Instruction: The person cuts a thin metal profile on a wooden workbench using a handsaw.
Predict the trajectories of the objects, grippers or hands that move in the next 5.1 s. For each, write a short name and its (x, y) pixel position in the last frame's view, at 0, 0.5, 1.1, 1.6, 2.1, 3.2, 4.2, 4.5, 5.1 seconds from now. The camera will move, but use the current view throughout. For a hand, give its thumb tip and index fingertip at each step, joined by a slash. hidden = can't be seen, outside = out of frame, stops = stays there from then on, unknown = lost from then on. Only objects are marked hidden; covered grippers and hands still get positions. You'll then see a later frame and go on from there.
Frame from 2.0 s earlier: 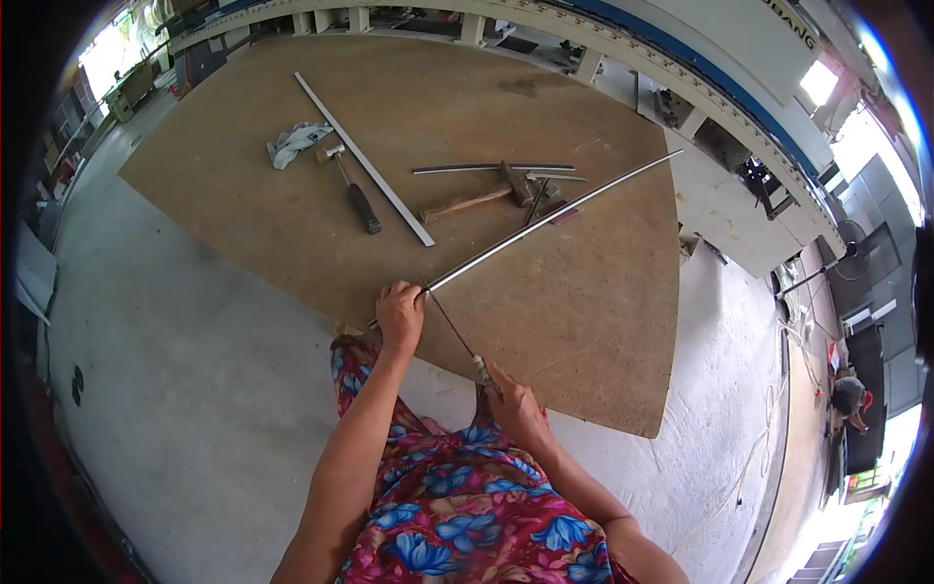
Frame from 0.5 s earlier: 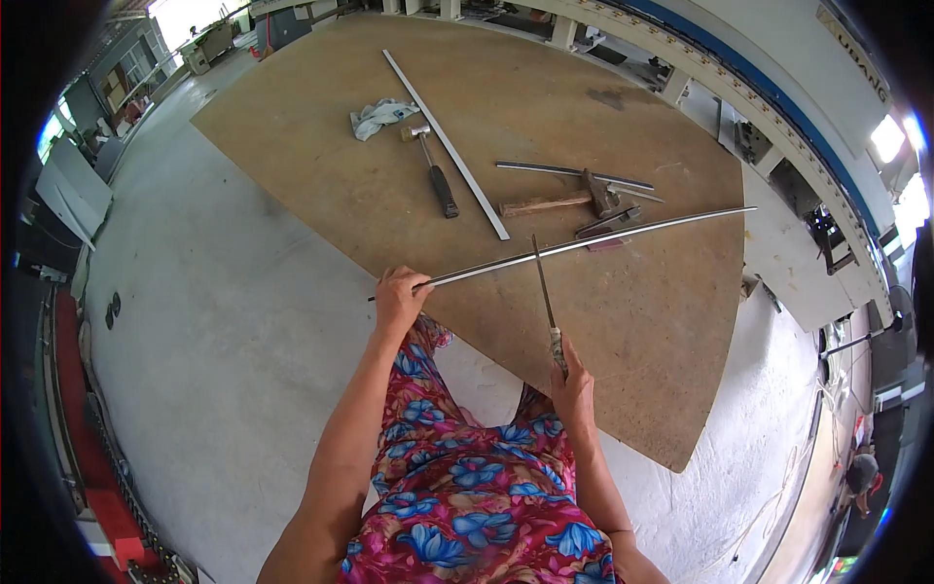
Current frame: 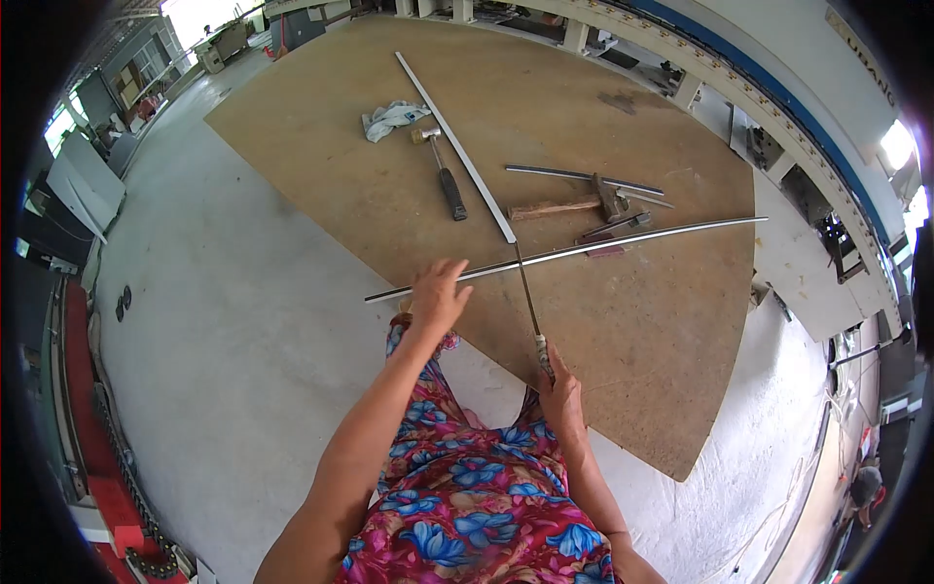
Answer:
narrow handsaw with pale handle: (534, 321) (533, 323) (518, 321) (504, 289) (507, 306) (495, 266) (512, 313) (500, 279) (495, 268)
left hand: (466, 287)/(463, 262) (501, 274)/(502, 265) (491, 278)/(491, 271) stops
right hand: (543, 373)/(550, 342) (545, 375)/(550, 344) (530, 373)/(534, 341) (518, 339)/(522, 307) (517, 359)/(523, 325) (508, 317)/(513, 284) (526, 365)/(529, 334) (515, 331)/(517, 299) (513, 321)/(515, 291)

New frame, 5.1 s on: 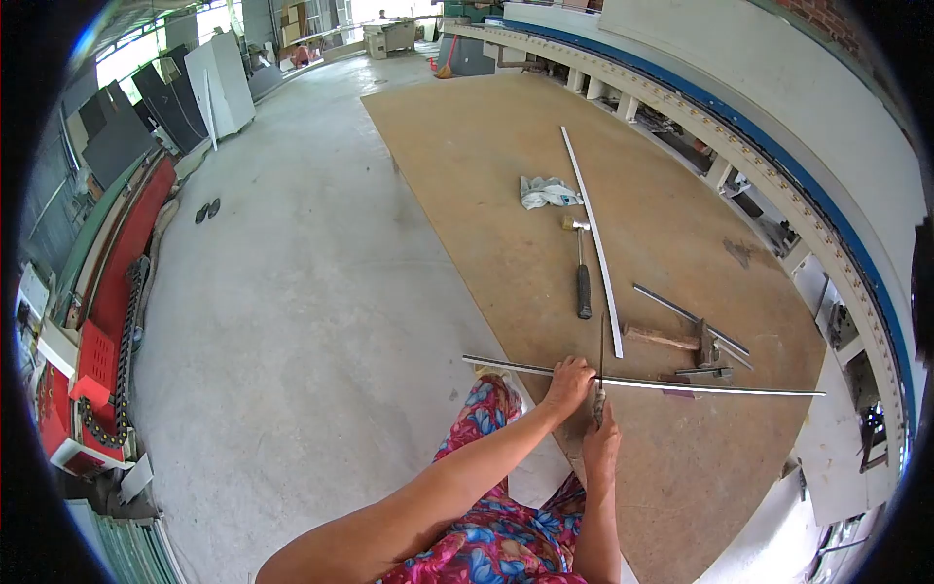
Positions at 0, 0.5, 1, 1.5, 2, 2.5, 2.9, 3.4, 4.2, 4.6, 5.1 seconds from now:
long thin metal profile: (647, 384) (644, 384) (642, 385) (638, 385) (630, 383) (631, 383) (609, 378) (599, 374) stops
narrow handsaw with pale handle: (601, 375) (601, 379) (597, 445) (630, 420) (621, 431) (633, 434) (596, 426) (591, 421) (591, 390) (587, 420) (587, 412)
left hand: (592, 381)/(592, 376) (592, 380)/(592, 376) (591, 381)/(591, 378) (577, 383)/(578, 379) (568, 383)/(572, 370) (616, 387)/(620, 377) (571, 377)/(575, 369) (577, 377)/(577, 368) stops
right hand: (596, 426)/(609, 401) (596, 429)/(608, 404) (589, 493)/(603, 468) (611, 471)/(628, 451) (605, 479)/(622, 461) (615, 481)/(632, 463) (590, 478)/(604, 455) (582, 470)/(597, 445) (584, 437)/(600, 410) (578, 464)/(595, 437) (578, 457)/(596, 430)

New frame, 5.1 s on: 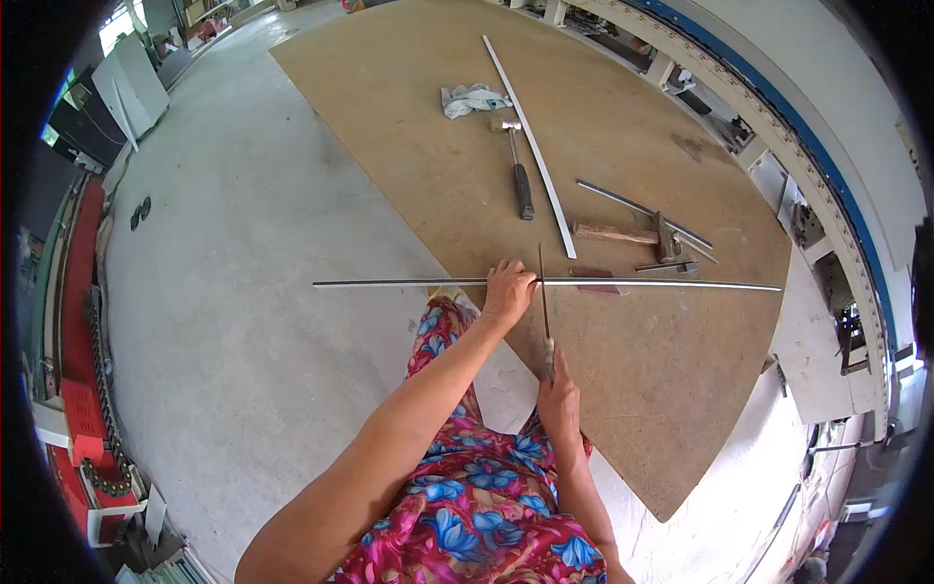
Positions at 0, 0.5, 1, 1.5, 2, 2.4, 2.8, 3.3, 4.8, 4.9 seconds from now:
long thin metal profile: (547, 282) (554, 281) (560, 282) (562, 283) (565, 282) (567, 282) (566, 283) (564, 283) (596, 280) (598, 280)
narrow handsaw with pale handle: (547, 323) (546, 306) (543, 295) (544, 287) (547, 292) (550, 338) (548, 324) (548, 324) (610, 292) (611, 292)
left hand: (536, 285)/(532, 280) (535, 285)/(533, 280) (534, 285)/(530, 281) (533, 284)/(531, 277) (533, 284)/(531, 277) (533, 286)/(531, 279) (532, 286)/(529, 280) (531, 286)/(529, 280) (591, 284)/(596, 270) (593, 283)/(599, 270)
right hand: (547, 373)/(561, 341) (544, 360)/(557, 328) (543, 346)/(556, 314) (543, 342)/(556, 312) (548, 344)/(559, 314) (549, 388)/(562, 359) (547, 369)/(560, 342) (547, 373)/(561, 343) (607, 339)/(618, 318) (608, 339)/(617, 318)

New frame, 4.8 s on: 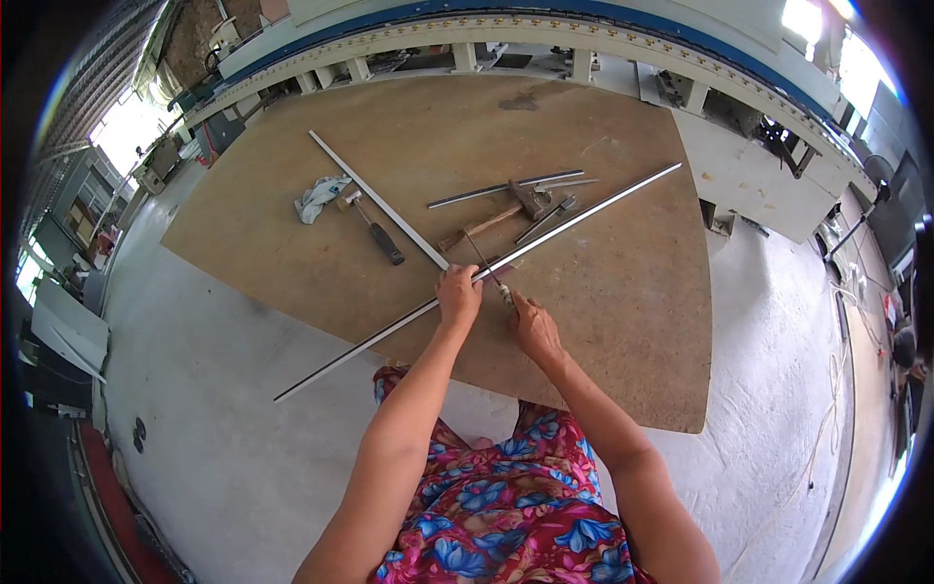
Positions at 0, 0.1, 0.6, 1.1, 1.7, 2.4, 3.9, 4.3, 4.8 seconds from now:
narrow handsaw with pale handle: (493, 277) (494, 278) (488, 294) (487, 293) (493, 305) (496, 304) (491, 302) (479, 283) (521, 308)
left hand: (476, 282)/(472, 268) (480, 280)/(477, 266) (473, 294)/(471, 286) stops
right hand: (518, 317)/(516, 294) (518, 317)/(516, 294) (518, 338)/(508, 306) (515, 336)/(507, 306) (519, 349)/(511, 318) (522, 348)/(514, 315) (515, 345)/(510, 312) (505, 324)/(499, 293) (547, 361)/(545, 328)

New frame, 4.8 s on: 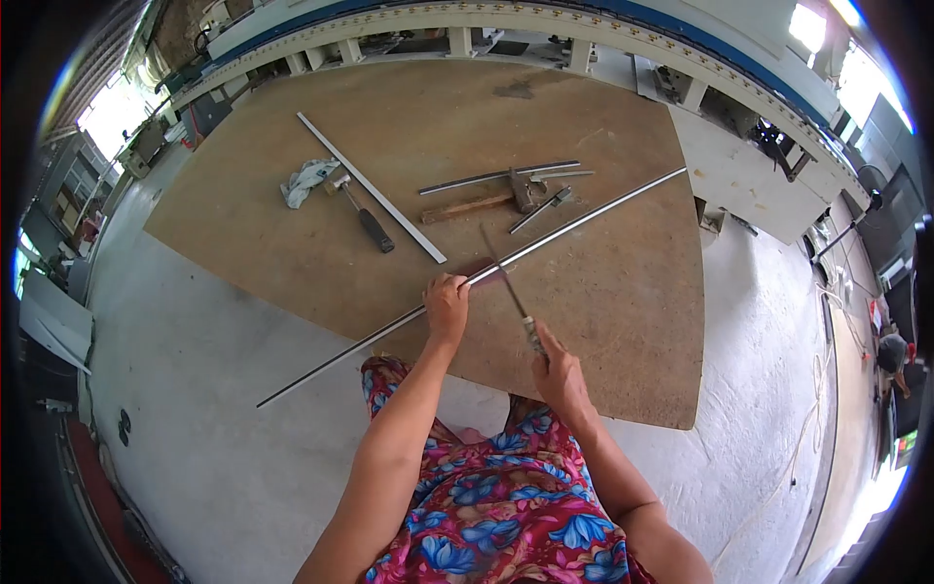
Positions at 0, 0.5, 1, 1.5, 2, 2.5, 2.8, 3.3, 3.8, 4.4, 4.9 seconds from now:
long thin metal profile: (470, 280) (498, 311) (522, 313) (522, 313) (508, 313) (479, 303) (478, 305) (451, 300) (447, 298) (449, 304) (448, 306)
narrow handsaw with pale handle: (518, 302) (566, 296) (574, 296) (576, 296) (571, 298) (567, 299) (534, 313) (514, 321) stops
reddish folded sandpaper: (482, 272) (482, 272) (485, 243) (491, 224) stops
left hand: (465, 286)/(464, 281) (498, 311)/(492, 302) (475, 255)/(469, 236) (507, 312)/(499, 284) (473, 329)/(469, 318) (467, 311)/(462, 307) (467, 315)/(459, 309) (417, 322)/(410, 316) (472, 299)/(466, 281) (465, 300)/(466, 292) (486, 295)/(484, 284)
right hand: (544, 358)/(541, 324) (575, 350)/(581, 316) (578, 351)/(585, 321) (580, 349)/(588, 320) (577, 348)/(584, 321) (573, 353)/(579, 327) (552, 366)/(554, 338) (535, 369)/(536, 340) stops

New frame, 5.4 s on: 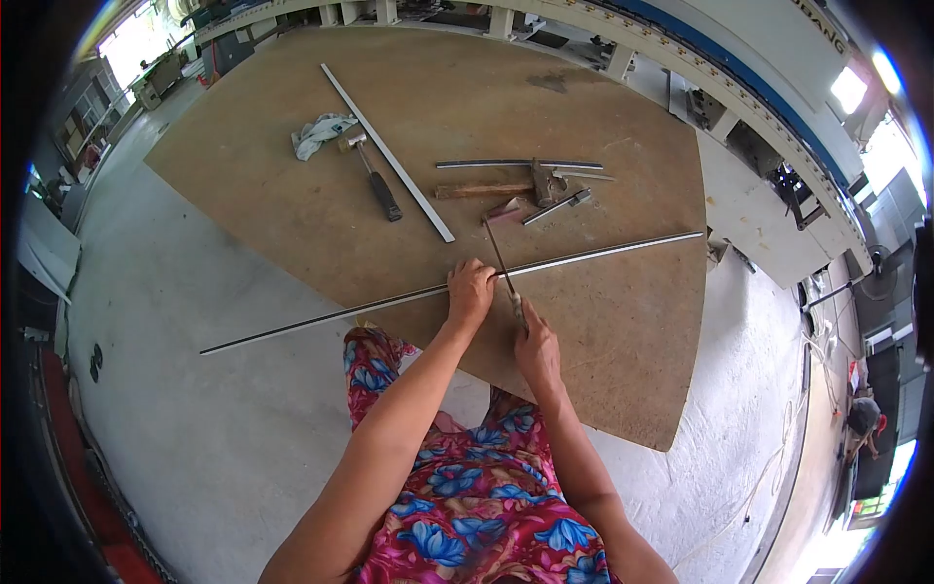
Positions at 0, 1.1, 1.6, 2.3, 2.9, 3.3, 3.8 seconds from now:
long thin metal profile: (451, 286) (474, 279) (477, 278) (472, 279) stops
narrow handsaw with pale handle: (511, 286) (500, 278) (511, 286) (506, 281) (537, 322) (529, 323) (519, 322)
right hand: (524, 333)/(526, 303) (514, 329)/(519, 302) (522, 329)/(524, 300) (518, 329)/(518, 300) (546, 375)/(555, 341) (541, 374)/(548, 342) (529, 370)/(532, 336)

